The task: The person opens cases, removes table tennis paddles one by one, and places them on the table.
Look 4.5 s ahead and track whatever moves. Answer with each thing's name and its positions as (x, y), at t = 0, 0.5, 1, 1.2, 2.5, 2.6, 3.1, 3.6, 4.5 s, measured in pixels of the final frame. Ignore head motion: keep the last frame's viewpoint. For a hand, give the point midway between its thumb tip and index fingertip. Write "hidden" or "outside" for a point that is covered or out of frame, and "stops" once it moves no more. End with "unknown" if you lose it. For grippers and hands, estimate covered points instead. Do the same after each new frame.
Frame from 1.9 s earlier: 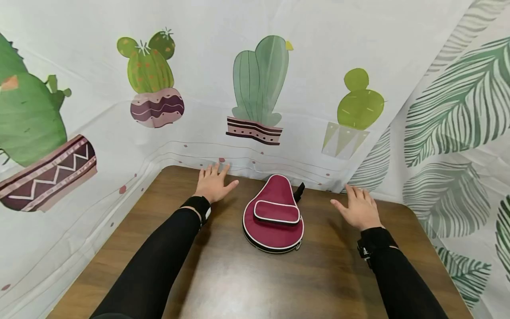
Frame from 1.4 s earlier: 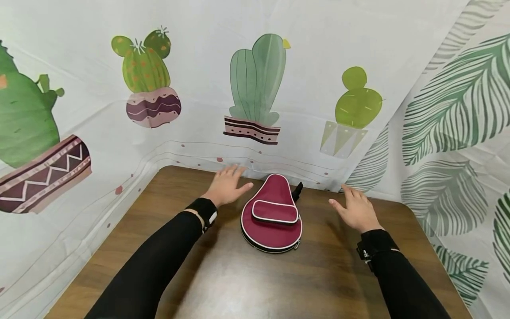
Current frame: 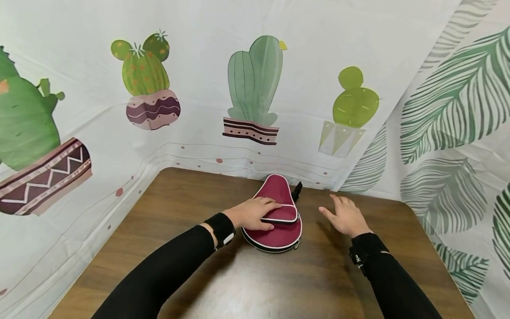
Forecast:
maroon table tennis paddle case: (273, 215) (272, 217) (273, 223) (274, 225) (273, 228) (273, 229) (273, 229) stops
left hand: (274, 216) (273, 218) (274, 225) (279, 226) (281, 225) (280, 224) (281, 224) (278, 212) (267, 216)
right hand: (322, 201) (321, 204) (321, 207) (320, 208) (319, 212) stops

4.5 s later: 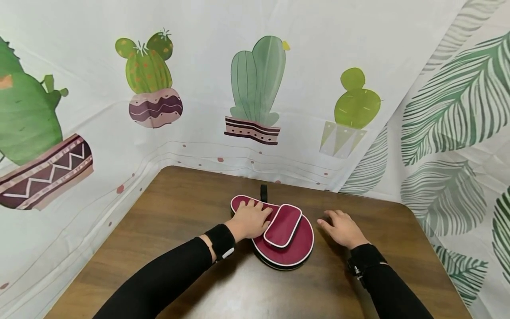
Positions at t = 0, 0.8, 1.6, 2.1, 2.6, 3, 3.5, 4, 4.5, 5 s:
right hand: (318, 215) (313, 216) (303, 217) (305, 221) (307, 222) (310, 224) stops

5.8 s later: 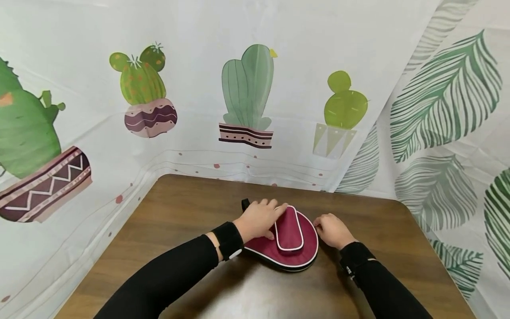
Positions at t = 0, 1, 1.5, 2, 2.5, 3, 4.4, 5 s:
maroon table tennis paddle case: (280, 237) (280, 239) (281, 241) (281, 241) (280, 242) (281, 245) (279, 245) (278, 249)
left hand: (277, 224) (285, 234) (287, 235) (289, 234) (287, 232) (287, 231) (283, 225) (279, 228)

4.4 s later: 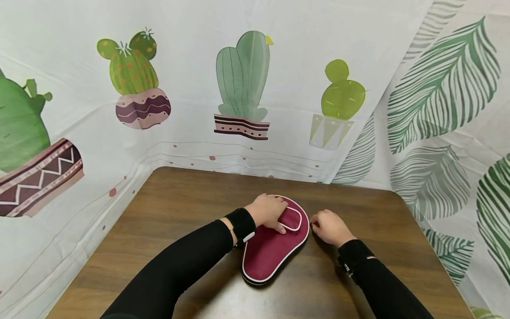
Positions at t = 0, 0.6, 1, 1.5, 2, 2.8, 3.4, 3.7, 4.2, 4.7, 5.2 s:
left hand: (280, 218) (275, 221) (276, 221) (277, 212) (289, 217) (286, 215) (283, 231) (284, 229) (284, 228) (277, 237) (279, 238)

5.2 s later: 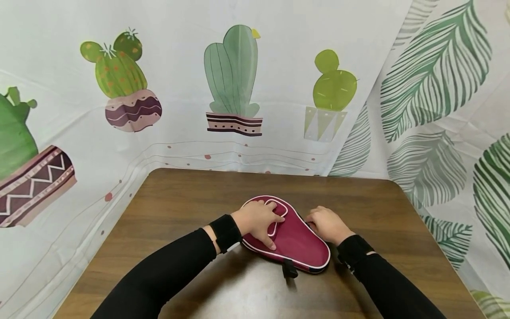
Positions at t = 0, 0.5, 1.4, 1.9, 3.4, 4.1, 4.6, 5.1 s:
left hand: (277, 234) (275, 234) (271, 232) (271, 233) (266, 238) stops
right hand: (306, 225) (306, 226) (306, 225) (310, 226) (315, 225) (318, 229) (322, 231) (324, 231)

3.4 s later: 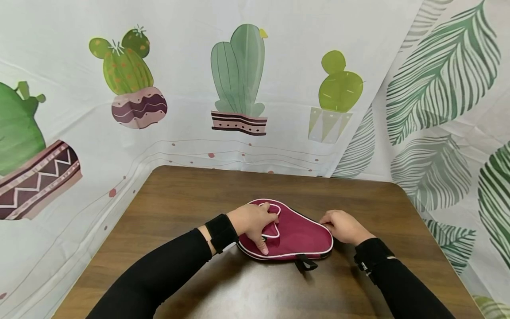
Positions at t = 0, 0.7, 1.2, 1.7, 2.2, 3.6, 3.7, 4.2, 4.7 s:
right hand: (318, 226) (321, 229) (325, 232) (327, 231) (330, 235) (333, 246) (333, 247) (332, 250) (328, 253)

